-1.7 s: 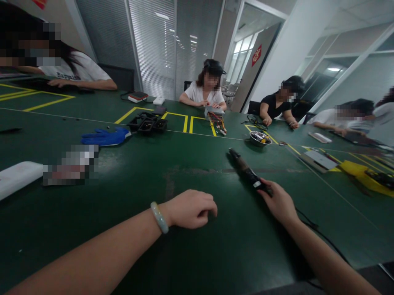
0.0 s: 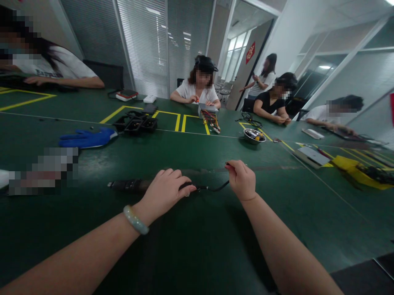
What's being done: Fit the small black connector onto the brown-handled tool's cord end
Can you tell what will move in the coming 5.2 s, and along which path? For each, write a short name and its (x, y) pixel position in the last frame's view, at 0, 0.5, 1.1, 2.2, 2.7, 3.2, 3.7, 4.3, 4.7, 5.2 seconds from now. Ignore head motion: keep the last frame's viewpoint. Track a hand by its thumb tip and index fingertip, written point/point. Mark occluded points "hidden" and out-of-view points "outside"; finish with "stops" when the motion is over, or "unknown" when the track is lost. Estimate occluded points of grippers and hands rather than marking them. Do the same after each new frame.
brown-handled electric screwdriver with black cord: (151, 186) (139, 193) (151, 186) (162, 187) (162, 187) (153, 187) (154, 183) (162, 188) stops
left hand: (195, 189)/(191, 183) (187, 179)/(182, 181) (187, 184)/(187, 187) (200, 215)/(204, 212) (200, 206)/(206, 205) (195, 194)/(199, 188) (191, 189)/(195, 183) (199, 209)/(199, 203) stops
right hand: (228, 166)/(226, 164) (214, 168)/(213, 168) (205, 203)/(204, 206) (198, 224)/(203, 224) (210, 217)/(210, 215) (214, 190)/(214, 190) (205, 205)/(205, 208) (219, 177)/(221, 181) (213, 199)/(210, 200) (203, 209)/(205, 203)

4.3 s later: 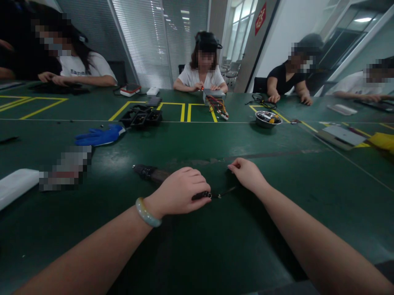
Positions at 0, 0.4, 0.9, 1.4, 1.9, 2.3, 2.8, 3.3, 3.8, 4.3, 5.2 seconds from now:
right hand: (230, 166)/(232, 170) (223, 189)/(221, 190) (214, 199)/(215, 193) (215, 196)/(216, 188) (214, 195)/(215, 187) (211, 197)/(213, 188) (211, 199)/(213, 190) (211, 200)/(213, 191) (214, 196)/(217, 188) (210, 197)/(214, 189) (213, 199)/(212, 194)

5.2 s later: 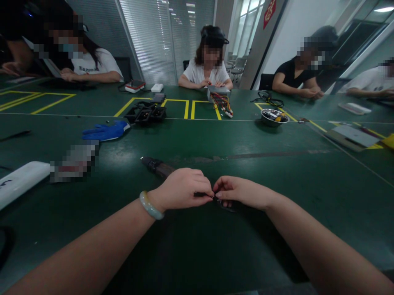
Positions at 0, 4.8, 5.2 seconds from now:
brown-handled electric screwdriver with black cord: (176, 175) (327, 156) (272, 149)
left hand: (212, 199)/(211, 197) (216, 259)/(206, 247) (218, 236)/(209, 229)
right hand: (215, 197)/(214, 192) (313, 168)/(322, 160) (274, 168)/(277, 152)

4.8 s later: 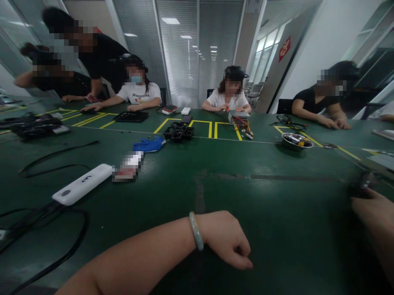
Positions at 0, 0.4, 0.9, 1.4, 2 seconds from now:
brown-handled electric screwdriver with black cord: (363, 187) (297, 173) (224, 197) (217, 182) (209, 189)
left hand: (250, 272)/(237, 260) (250, 249)/(239, 242) (243, 211)/(246, 206) (236, 202)/(240, 179) (232, 203)/(230, 194)
right hand: (347, 198)/(358, 190) (301, 192)/(303, 176) (249, 256)/(225, 247) (269, 181)/(262, 176) (280, 198)/(277, 199)

